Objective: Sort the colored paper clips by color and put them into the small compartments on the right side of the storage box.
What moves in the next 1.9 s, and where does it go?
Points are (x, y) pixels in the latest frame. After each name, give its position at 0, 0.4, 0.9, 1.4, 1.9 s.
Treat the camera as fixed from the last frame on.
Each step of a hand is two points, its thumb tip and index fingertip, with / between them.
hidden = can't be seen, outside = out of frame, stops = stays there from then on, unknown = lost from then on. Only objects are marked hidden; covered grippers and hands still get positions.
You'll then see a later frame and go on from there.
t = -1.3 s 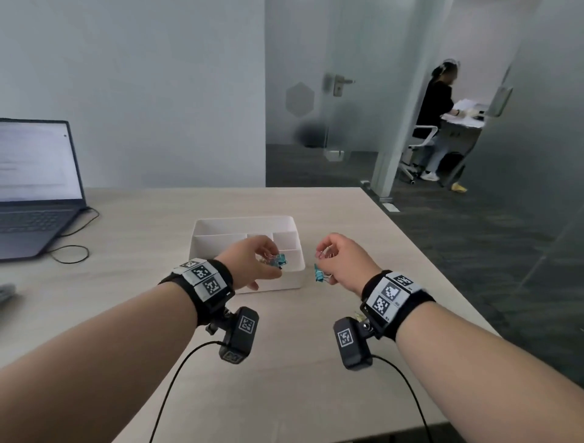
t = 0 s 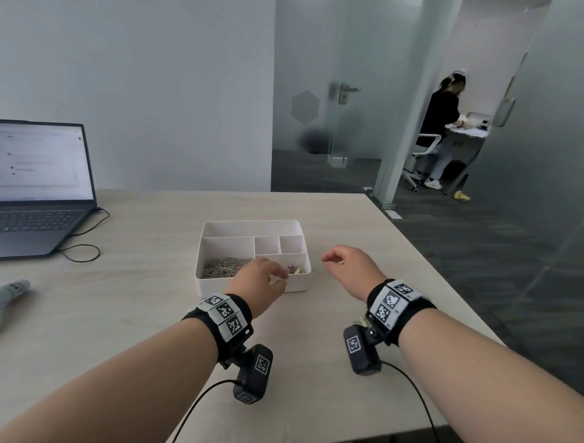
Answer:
blue binder clip: hidden (370, 299) (324, 299) (319, 302) hidden
yellow binder clip: (362, 321) (362, 321) (337, 317) (312, 313) hidden
left hand: (283, 280)/(288, 278) (279, 302)/(285, 304) (269, 308)/(273, 311) stops
right hand: (327, 262)/(322, 261) (352, 315)/(359, 287) (331, 316)/(331, 314) (314, 312)/(312, 305) (290, 296)/(294, 299)

